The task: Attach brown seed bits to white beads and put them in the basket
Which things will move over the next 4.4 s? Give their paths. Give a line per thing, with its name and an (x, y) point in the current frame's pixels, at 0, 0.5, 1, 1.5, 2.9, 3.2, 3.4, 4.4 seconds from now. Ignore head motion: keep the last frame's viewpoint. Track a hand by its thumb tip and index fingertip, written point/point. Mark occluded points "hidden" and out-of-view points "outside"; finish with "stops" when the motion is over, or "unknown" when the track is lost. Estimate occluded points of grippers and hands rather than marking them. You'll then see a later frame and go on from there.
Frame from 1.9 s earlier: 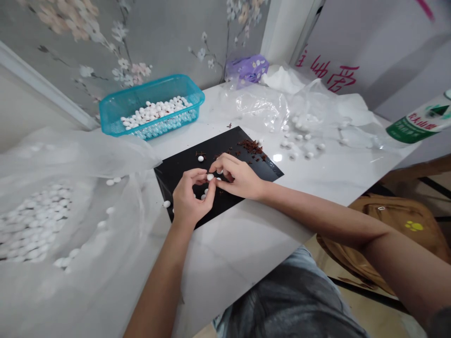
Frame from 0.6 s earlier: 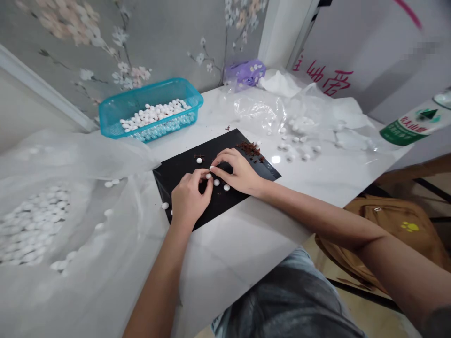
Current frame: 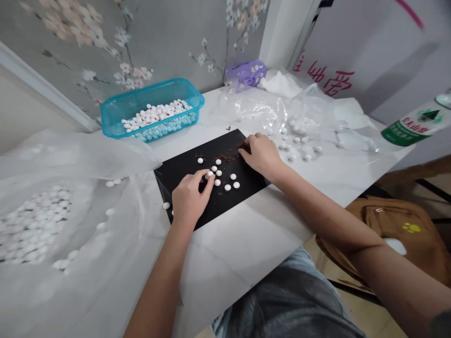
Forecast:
right hand: (241, 149)/(243, 146) (236, 152)/(236, 154) (226, 158)/(225, 161) (218, 171)/(218, 172) (218, 172)/(217, 175) (217, 180)/(216, 173) stops

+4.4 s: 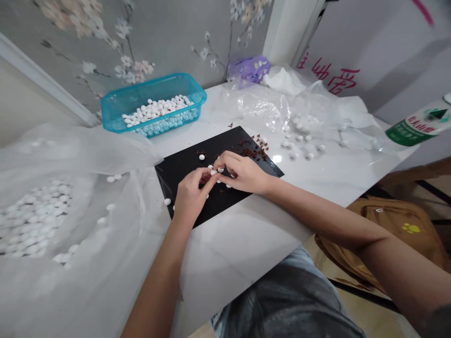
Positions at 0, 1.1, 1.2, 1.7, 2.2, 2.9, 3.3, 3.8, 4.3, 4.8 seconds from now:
white bead: (213, 173) (211, 172) (208, 172) (210, 172) (212, 174) (206, 170) (196, 169) (197, 170) (211, 167) (209, 166)
left hand: (217, 176)/(213, 176) (214, 175)/(212, 173) (211, 175)/(210, 171) (214, 175)/(207, 175) (217, 177)/(209, 181) (209, 172)/(204, 175) (192, 171)/(199, 172) (199, 172)/(201, 168) (212, 173)/(211, 166) (207, 172)/(209, 162)
right hand: (218, 175)/(217, 172) (220, 172)/(215, 164) (220, 171)/(215, 165) (217, 179)/(214, 177) (218, 178)/(213, 171) (215, 177)/(208, 164) (207, 195)/(206, 191) (211, 182)/(208, 179) (212, 169)/(212, 168) (231, 156)/(230, 159)

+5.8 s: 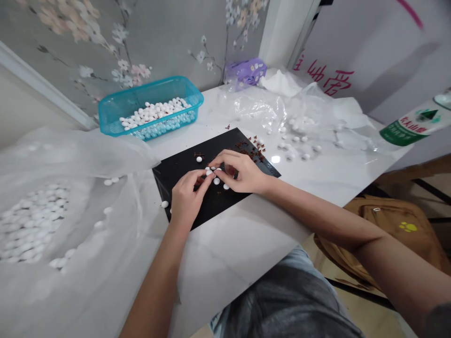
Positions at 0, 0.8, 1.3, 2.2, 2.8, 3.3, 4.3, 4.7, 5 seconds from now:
right hand: (215, 173)/(212, 170) (213, 178)/(215, 173) (214, 176)/(213, 171) (215, 177)/(216, 177) (216, 178)/(220, 178) (212, 179)/(215, 168) (213, 179)/(214, 174) (214, 179)/(217, 177) (216, 182)/(219, 180)

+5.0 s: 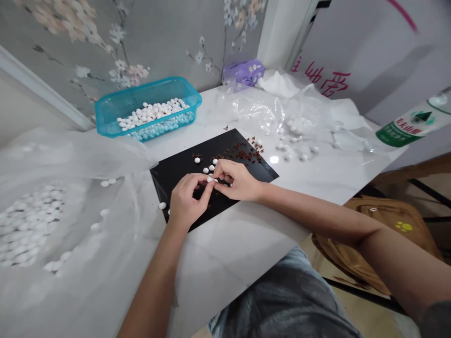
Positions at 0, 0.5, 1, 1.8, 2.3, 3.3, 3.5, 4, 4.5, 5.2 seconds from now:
white bead: (210, 178) (208, 178) (208, 176) (209, 175) (207, 172) (206, 174) (199, 177) (199, 177) (199, 177) (175, 176)
left hand: (210, 183)/(210, 183) (210, 182)/(209, 180) (208, 182)/(207, 181) (209, 181)/(207, 177) (207, 180)/(207, 172) (208, 182)/(209, 175) (187, 175)/(190, 173) (153, 174)/(164, 176) (168, 203)/(168, 196) (179, 178)/(180, 175)
right hand: (214, 183)/(217, 182) (213, 182)/(215, 178) (214, 179)/(211, 176) (215, 179)/(210, 176) (211, 166)/(214, 179) (206, 178)/(213, 181) (205, 189)/(212, 188) (202, 214)/(198, 211) (208, 204)/(207, 205) (198, 319)/(193, 316)

